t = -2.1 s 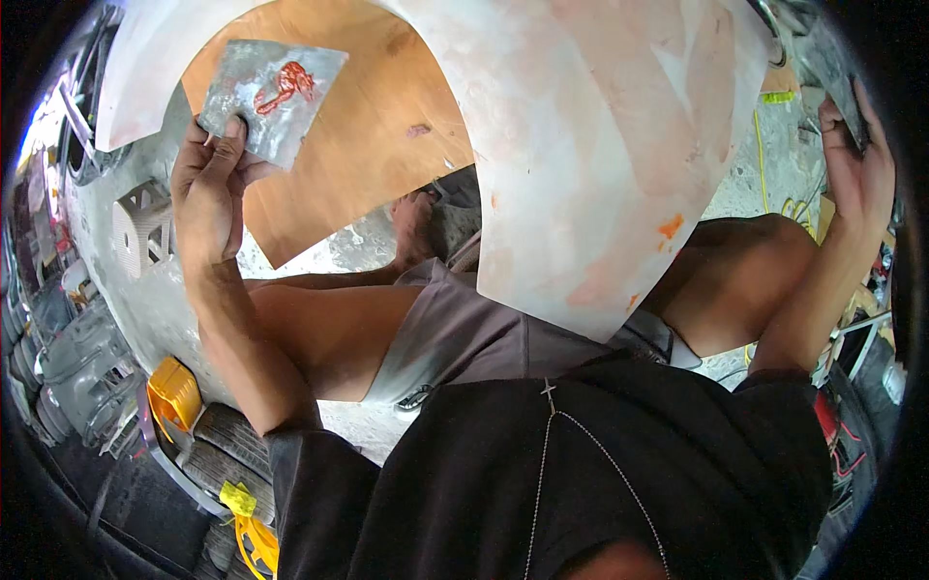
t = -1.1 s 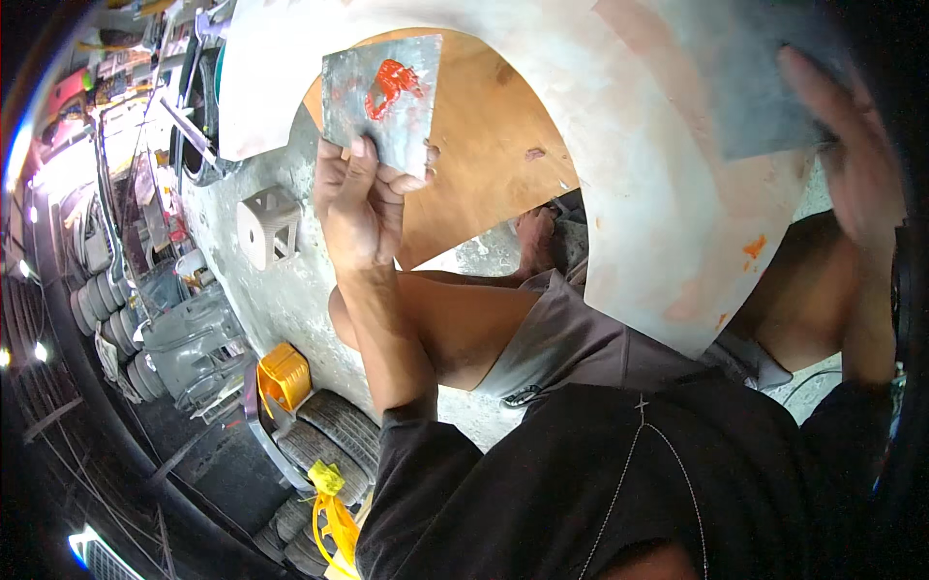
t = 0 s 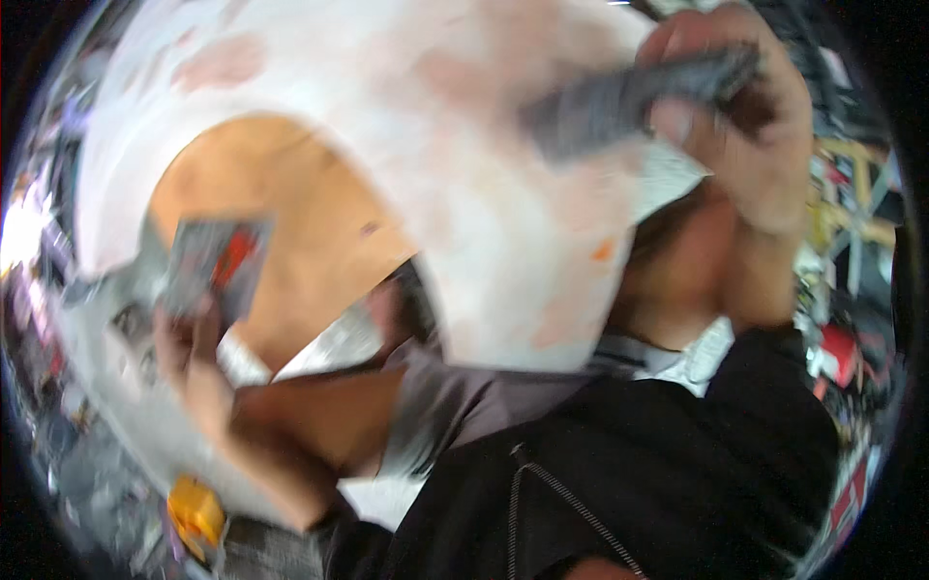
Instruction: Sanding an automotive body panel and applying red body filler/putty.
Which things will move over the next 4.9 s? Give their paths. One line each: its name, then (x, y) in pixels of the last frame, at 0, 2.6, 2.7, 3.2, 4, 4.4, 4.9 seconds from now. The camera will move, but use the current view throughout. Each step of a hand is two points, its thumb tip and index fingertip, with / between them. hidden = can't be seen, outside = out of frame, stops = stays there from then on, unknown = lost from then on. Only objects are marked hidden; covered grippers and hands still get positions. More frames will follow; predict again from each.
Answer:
metal spreader plate with red putty blob: (215, 268) (329, 268) (330, 267) (271, 257) (184, 251) (192, 251) (199, 252)
plain dark gray metal spreader: (631, 101) (470, 311) (473, 309) (552, 192) (683, 49) (723, 80) (711, 71)
left hand: (200, 300)/(183, 286) (341, 317)/(311, 242) (345, 317)/(315, 234) (285, 304)/(246, 241) (206, 284)/(188, 254) (207, 285)/(191, 257) (208, 290)/(191, 264)
right hand: (662, 116)/(665, 41) (481, 312)/(401, 267) (483, 307)/(404, 266) (631, 172)/(501, 103) (682, 50)/(674, 39) (724, 69)/(719, 60) (711, 62)/(703, 54)

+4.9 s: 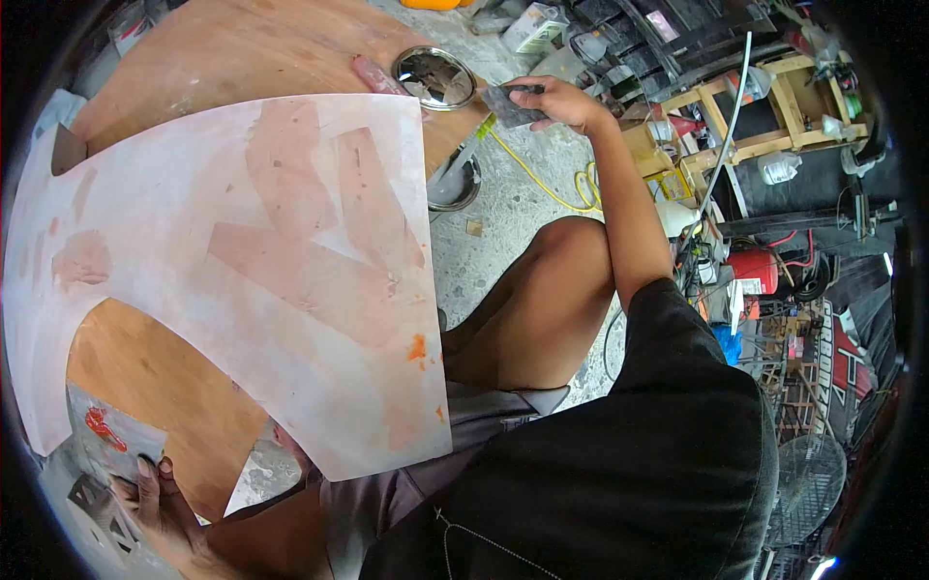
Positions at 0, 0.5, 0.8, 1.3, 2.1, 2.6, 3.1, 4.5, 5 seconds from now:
metal spreader plate with red putty blob: (116, 435) (123, 428) (127, 424) (128, 424) (129, 423) (128, 421) (113, 433) (193, 422) (216, 433)
plain dark gray metal spreader: (514, 103) (496, 90) (488, 93) (492, 91) (481, 92) (491, 87) (490, 42) (199, 278) (219, 320)
left hand: (134, 468)/(114, 446) (143, 463)/(116, 435) (146, 461)/(119, 434) (145, 459)/(121, 434) (145, 461)/(122, 434) (146, 461)/(123, 435) (142, 452)/(117, 428) (204, 451)/(190, 408) (228, 455)/(210, 414)
right hand: (510, 95)/(503, 89) (499, 97)/(479, 84) (495, 100)/(470, 88) (501, 99)/(475, 89) (495, 97)/(464, 88) (493, 97)/(470, 88) (497, 48)/(479, 25) (282, 336)/(223, 335) (312, 359)/(241, 392)

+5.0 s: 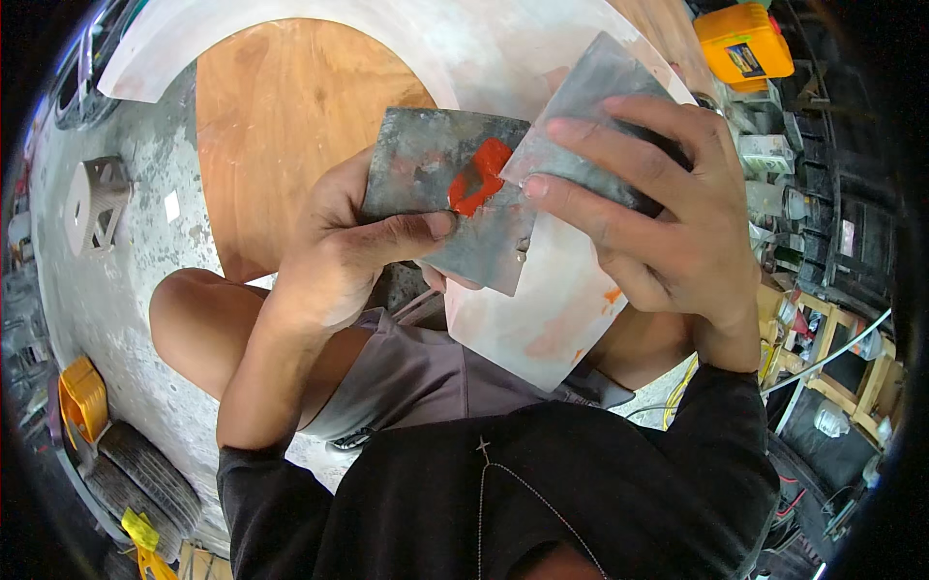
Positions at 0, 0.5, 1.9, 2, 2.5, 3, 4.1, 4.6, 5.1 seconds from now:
metal spreader plate with red putty blob: (450, 191) (435, 139) (443, 151) (433, 134) (398, 109) (404, 125) (394, 132) (416, 145) (379, 120)
plain dark gray metal spreader: (598, 128) (599, 121) (620, 127) (603, 133) (575, 112) (552, 136) (585, 125) (574, 142) (523, 133)
left hand: (446, 219)/(456, 173) (411, 177)/(430, 135) (422, 180)/(436, 138) (407, 169)/(428, 127) (372, 158)/(403, 114) (428, 172)/(401, 140) (383, 161)/(380, 129) (412, 173)/(408, 146) (369, 169)/(389, 121)
right hand: (624, 225)/(554, 187) (612, 214)/(577, 172) (654, 214)/(589, 183) (635, 218)/(576, 195) (599, 184)/(543, 154) (592, 204)/(517, 166) (589, 205)/(549, 167) (574, 218)/(540, 188) (512, 240)/(491, 173)

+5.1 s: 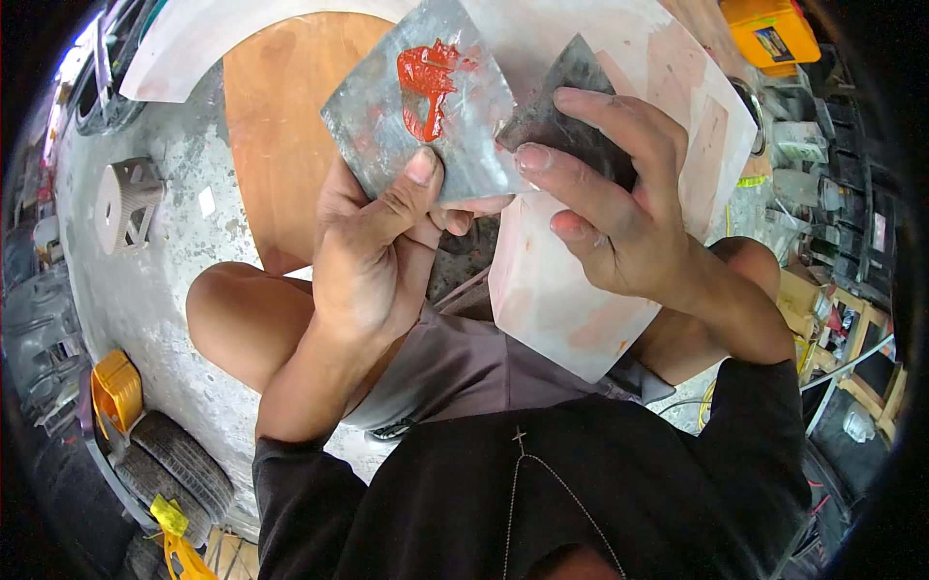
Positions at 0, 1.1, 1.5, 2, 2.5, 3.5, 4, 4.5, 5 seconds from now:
metal spreader plate with red putty blob: (421, 107) (407, 94) (428, 115) (453, 129) (433, 126) (405, 108) (397, 139) (483, 146) (475, 146)
plain dark gray metal spreader: (569, 119) (543, 133) (605, 99) (616, 136) (569, 142) (560, 169) (604, 117) (659, 151) (644, 151)
left hand: (413, 158)/(431, 109) (401, 137)/(394, 97) (420, 147)/(416, 109) (455, 150)/(459, 131) (428, 151)/(446, 113) (395, 157)/(384, 109) (410, 197)/(396, 111) (481, 178)/(463, 145) (479, 188)/(468, 142)
right hand: (561, 229)/(538, 160) (551, 215)/(510, 194) (610, 176)/(560, 141) (619, 211)/(567, 182) (571, 211)/(543, 152) (555, 270)/(516, 253) (605, 202)/(557, 171) (626, 241)/(605, 211) (628, 234)/(597, 207)

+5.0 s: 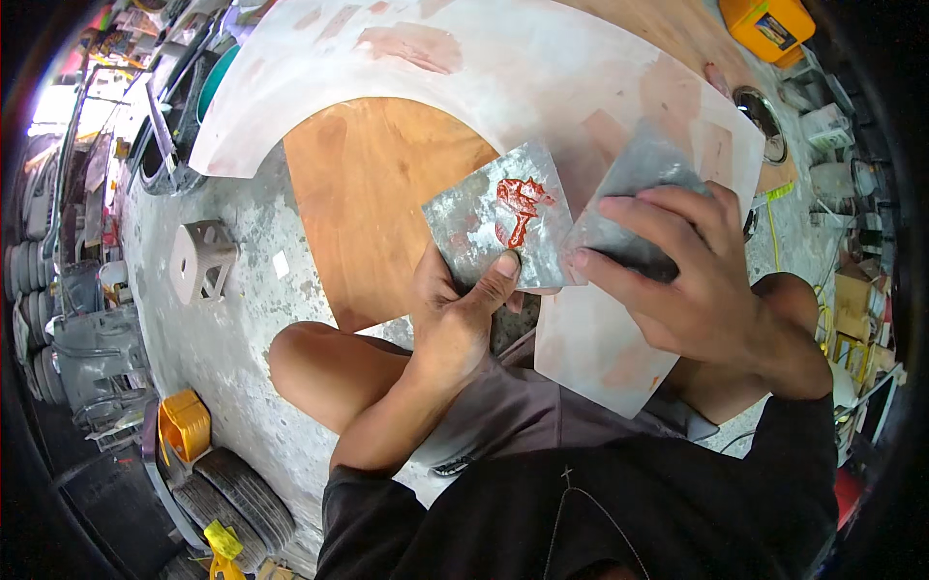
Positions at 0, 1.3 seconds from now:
metal spreader plate with red putty blob: (501, 220) (469, 214)
plain dark gray metal spreader: (636, 203) (591, 208)
left hand: (506, 256)/(496, 217) (490, 249)/(460, 223)
right hand: (633, 280)/(599, 261) (625, 275)/(562, 242)

